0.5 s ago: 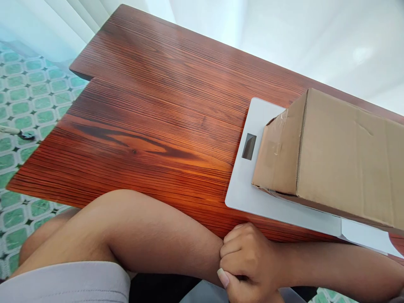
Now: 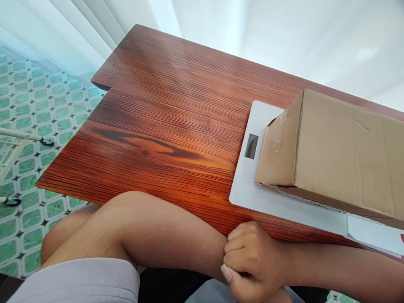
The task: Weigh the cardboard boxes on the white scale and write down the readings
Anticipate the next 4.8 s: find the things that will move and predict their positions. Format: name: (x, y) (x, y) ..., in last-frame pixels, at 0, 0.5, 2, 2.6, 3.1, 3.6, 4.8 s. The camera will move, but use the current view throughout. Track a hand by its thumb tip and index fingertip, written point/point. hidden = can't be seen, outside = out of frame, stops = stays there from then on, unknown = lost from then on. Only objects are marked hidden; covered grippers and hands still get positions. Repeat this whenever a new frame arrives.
brown cardboard box: (338, 153) (338, 153) (313, 153) (311, 150) (259, 119) (186, 116) (181, 123)
right hand: (228, 269)/(245, 278) (225, 270)/(245, 278) outside outside (386, 165)/(364, 119) (246, 137)/(258, 103) (226, 143)/(242, 111)

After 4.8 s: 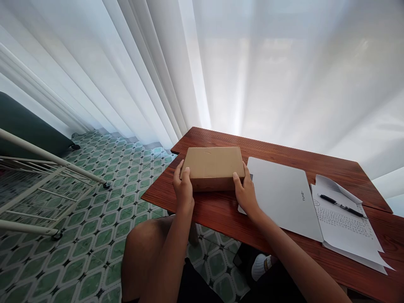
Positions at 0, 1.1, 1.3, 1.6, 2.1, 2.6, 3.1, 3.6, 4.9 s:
black pen: (342, 206) (342, 206) (342, 206) (342, 206) (342, 206) (342, 206) (337, 204) (388, 214) (381, 234)
left hand: (187, 168)/(183, 160) (187, 170)/(176, 159) (202, 173)/(192, 157) (249, 184)/(256, 170) (363, 278)/(371, 275) (371, 291)/(374, 288) (363, 286)/(367, 281) (359, 287)/(361, 281) (357, 286)/(356, 281)
right hand: (235, 172)/(242, 161) (245, 172)/(242, 161) (255, 175)/(250, 163) (279, 182)/(267, 183) (320, 206)/(313, 209) (349, 209)/(348, 201) (348, 210)/(348, 208) (363, 210)/(370, 215) (341, 216)/(350, 230)

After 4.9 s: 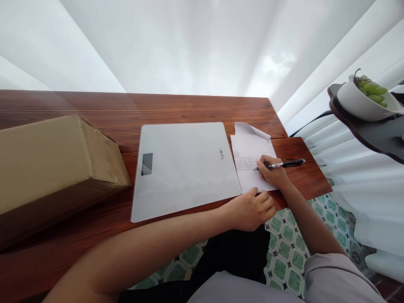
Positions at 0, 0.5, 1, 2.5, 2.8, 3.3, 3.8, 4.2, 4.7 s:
black pen: (281, 165) (282, 165) (282, 163) (266, 158) (256, 153) (253, 158) stops
left hand: (267, 216)/(267, 209) (267, 215)/(267, 209) (267, 216)/(267, 209) (267, 213)/(268, 209) (267, 212)/(267, 209) (267, 213)/(267, 209) (267, 225)/(265, 218) (243, 236)/(244, 225) (145, 228)/(147, 225)
right hand: (256, 161)/(263, 170) (256, 161)/(263, 170) (258, 160)/(264, 169) (268, 154)/(269, 145) (267, 153)/(265, 145) (264, 155)/(260, 160) (258, 158)/(257, 164) (257, 159)/(260, 165) (258, 162)/(264, 169)

